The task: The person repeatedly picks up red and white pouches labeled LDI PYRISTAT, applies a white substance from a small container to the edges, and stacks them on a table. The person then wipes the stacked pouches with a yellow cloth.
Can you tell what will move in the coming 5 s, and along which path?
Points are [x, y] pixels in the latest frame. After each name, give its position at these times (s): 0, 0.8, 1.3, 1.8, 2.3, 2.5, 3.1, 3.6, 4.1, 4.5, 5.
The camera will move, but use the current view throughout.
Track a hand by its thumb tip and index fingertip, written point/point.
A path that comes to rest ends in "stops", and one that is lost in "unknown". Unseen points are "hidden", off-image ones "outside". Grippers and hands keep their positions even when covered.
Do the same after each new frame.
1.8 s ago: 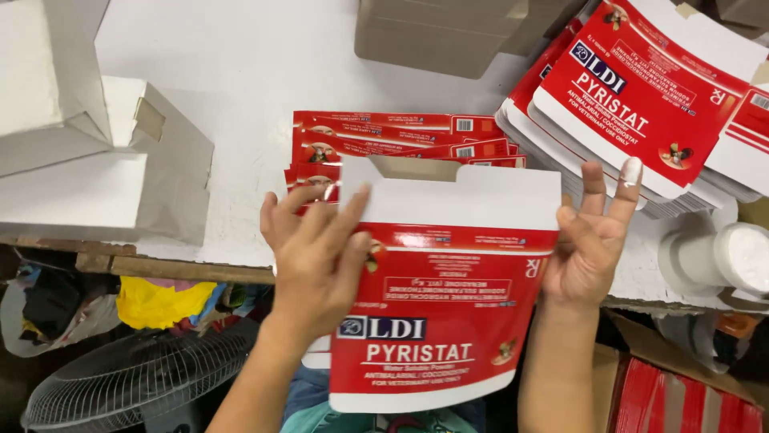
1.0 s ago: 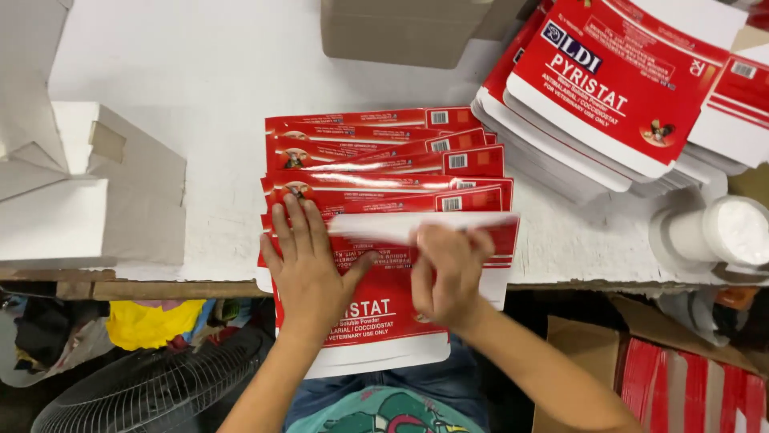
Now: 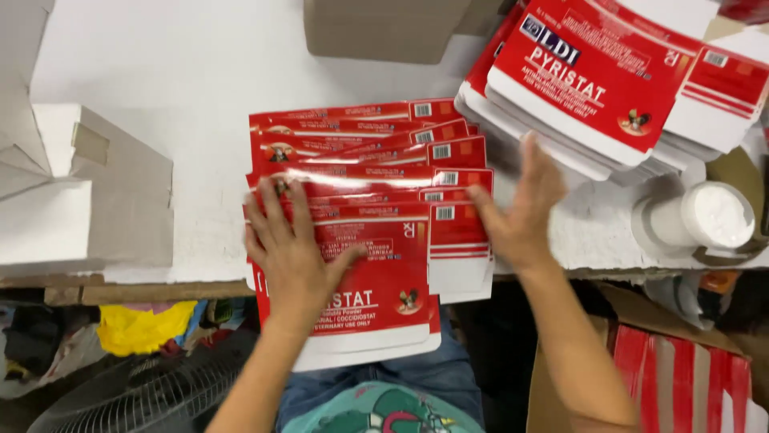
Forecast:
red and white Pyristat carton: [603, 70] [393, 294] [382, 312] [369, 273] [373, 276] [369, 277] [364, 264] [362, 265] [370, 274] [360, 277] [353, 283]
left hand: [364, 250]/[293, 185] [294, 238]/[315, 246] [265, 237]/[270, 213] [296, 253]/[259, 207] [339, 263]/[282, 215] [338, 263]/[282, 217] [330, 263]/[271, 219] [330, 259]/[272, 219] [336, 263]/[277, 221] [339, 264]/[275, 225] [334, 267]/[272, 240]
right hand: [469, 190]/[533, 135] [521, 226]/[555, 166] [500, 226]/[520, 170] [486, 238]/[524, 167] [478, 225]/[483, 177] [483, 233]/[532, 165] [671, 253]/[726, 231] [739, 262]/[738, 220] [506, 210]/[495, 184] [351, 250]/[328, 212] [422, 224]/[444, 175]

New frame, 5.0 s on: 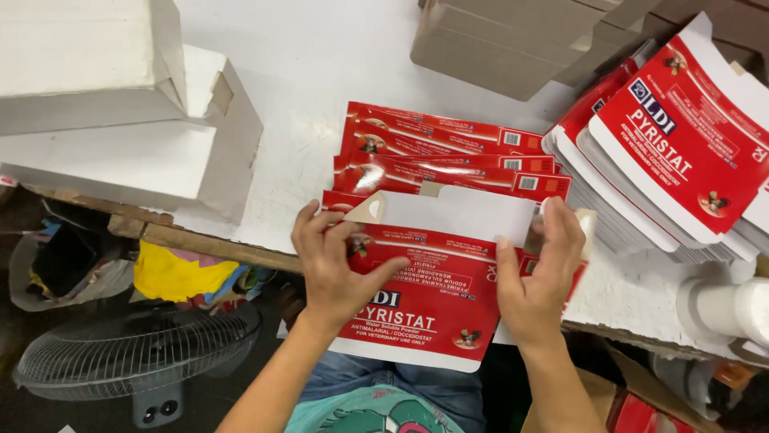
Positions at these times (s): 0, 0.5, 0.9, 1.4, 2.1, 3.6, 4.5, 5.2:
red and white Pyristat carton: [427, 283] [479, 298] [427, 265] [432, 274] [448, 286] hidden hidden hidden
red and white Pyristat carton: [691, 132] [691, 132] [691, 132] [691, 132] [691, 132] [405, 272] [430, 271] [429, 271]
left hand: [406, 262]/[357, 222] [435, 225]/[443, 197] [380, 215]/[375, 184] [430, 251]/[365, 184] [441, 239]/[359, 169] [307, 227]/[334, 211] [401, 238]/[375, 191] [408, 249]/[353, 198]
right hand: [504, 242]/[550, 201] [602, 240]/[675, 202] [484, 193]/[506, 158] [568, 264]/[622, 238] [558, 233]/[625, 206] [570, 294]/[620, 197] [554, 256]/[609, 205] [441, 259]/[434, 207]

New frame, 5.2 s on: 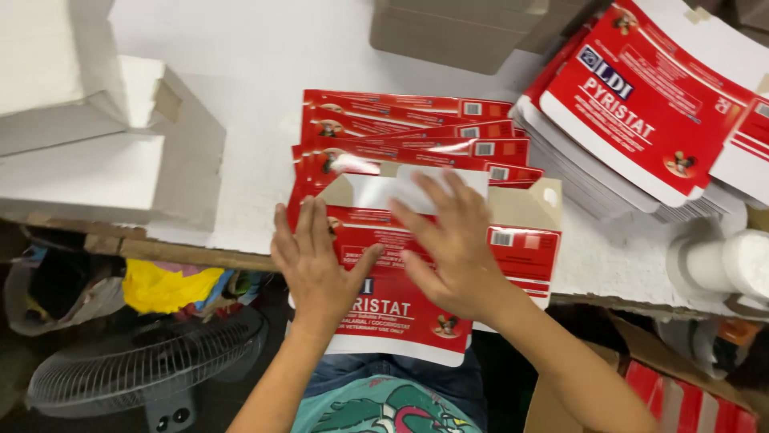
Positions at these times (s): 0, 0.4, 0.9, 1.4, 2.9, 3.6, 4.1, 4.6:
red and white Pyristat carton: [402, 267] [405, 273] [399, 272] [430, 291] [433, 299] [397, 288] [377, 327] [362, 358]
stack of folded red cartons: [411, 138] [411, 138] [411, 138] [411, 138] [411, 138] [411, 138] [403, 247] [398, 304]
left hand: [378, 247]/[315, 202] [371, 253]/[323, 203] [378, 247]/[317, 202] [338, 250]/[341, 204] [411, 271]/[343, 207] [396, 244]/[316, 167] [451, 161]/[408, 153] [381, 316]/[396, 239]
right hand: [406, 256]/[392, 204] [367, 223]/[348, 183] [435, 231]/[430, 180] [551, 218]/[632, 164] [588, 243]/[608, 202] [478, 226]/[557, 186] [470, 246]/[557, 200] [463, 286]/[543, 205]

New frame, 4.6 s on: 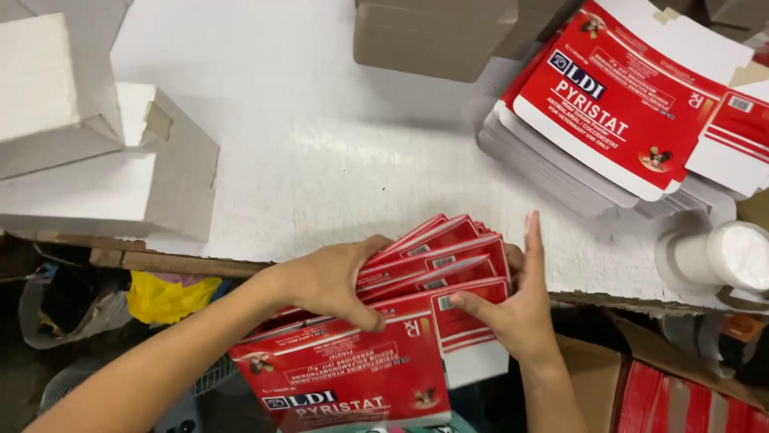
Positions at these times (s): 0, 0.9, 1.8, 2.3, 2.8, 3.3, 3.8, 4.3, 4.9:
stack of folded red cartons: [384, 319] [394, 190] [399, 140] [472, 225] [428, 199] [422, 139] [429, 177] [404, 175] [390, 179]
left hand: [372, 330]/[389, 254] [363, 272]/[372, 236] [396, 247]/[275, 137] [300, 177]/[324, 134] [456, 303]/[299, 219] [397, 234]/[326, 145] [425, 221]/[462, 104] [373, 248]/[413, 90] [364, 209]/[310, 102]
right hand: [453, 299]/[531, 216] [558, 134]/[560, 76] [538, 106]/[543, 74] [524, 53]/[504, 43] [469, 45]/[460, 19] [568, 116]/[549, 93] [538, 231]/[573, 50] [498, 249]/[510, 92] [484, 222]/[501, 91]

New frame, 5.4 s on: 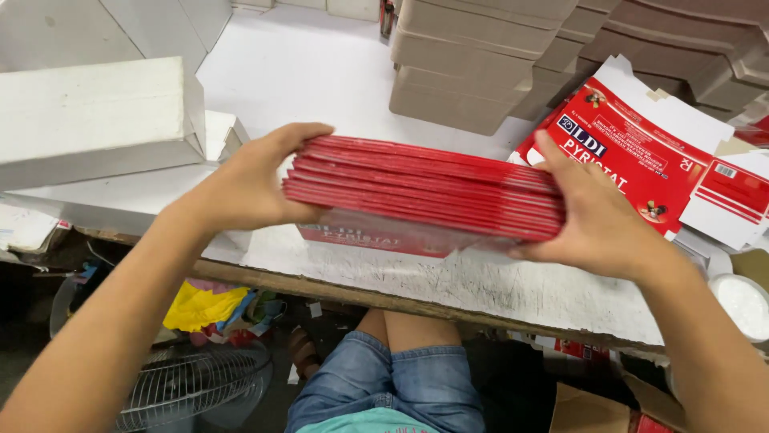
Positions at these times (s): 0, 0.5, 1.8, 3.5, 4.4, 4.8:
stack of folded red cartons: [423, 195] [447, 194] [448, 209] [469, 204] [452, 226] [495, 232]
left hand: [330, 221]/[330, 137] [365, 247]/[314, 153] [368, 231]/[370, 161] [428, 225]/[446, 168] [378, 264]/[396, 171] [413, 258]/[422, 173]
right hand: [516, 255]/[550, 131] [536, 257]/[623, 180] [514, 264]/[536, 142] [763, 178]/outside [509, 275]/[516, 159] [507, 287]/[526, 159]

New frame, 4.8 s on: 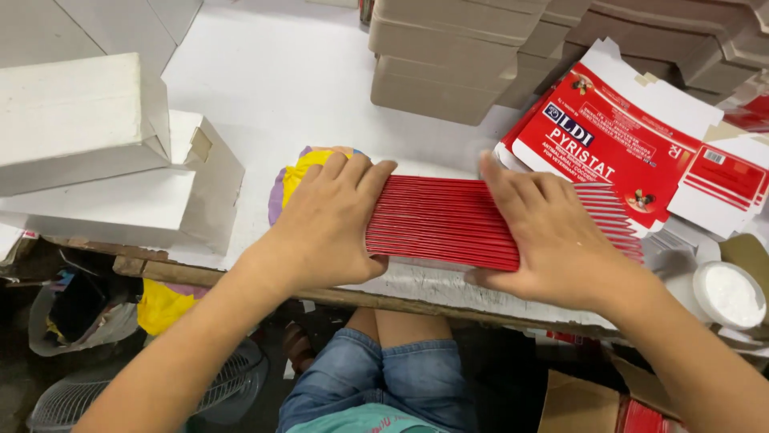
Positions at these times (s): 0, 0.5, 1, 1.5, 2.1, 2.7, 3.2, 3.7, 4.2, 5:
stack of folded red cartons: [463, 225] [482, 235] [485, 258] [482, 264] [489, 262] [483, 265] [487, 269] [488, 267] [489, 269] [487, 282]
yellow multicolored cloth: [306, 180] [319, 196] [278, 159] [351, 215] [362, 210] [384, 200] [403, 199] [392, 191] [387, 208] [355, 223]
left hand: [378, 256]/[384, 165] [330, 210]/[323, 199] [269, 151]/[275, 145] [373, 202]/[382, 185] [382, 199]/[377, 191] [385, 205]/[381, 196] [386, 198]/[382, 199] [388, 199]/[390, 192] [397, 211]/[391, 202] [383, 195]/[389, 211]
right hand: [479, 283]/[493, 146] [476, 297]/[488, 159] [485, 316]/[489, 185] [490, 315]/[472, 199] [503, 314]/[471, 217] [501, 316]/[465, 212] [499, 313]/[470, 205] [500, 314]/[478, 200] [493, 314]/[484, 194] [503, 327]/[490, 205]

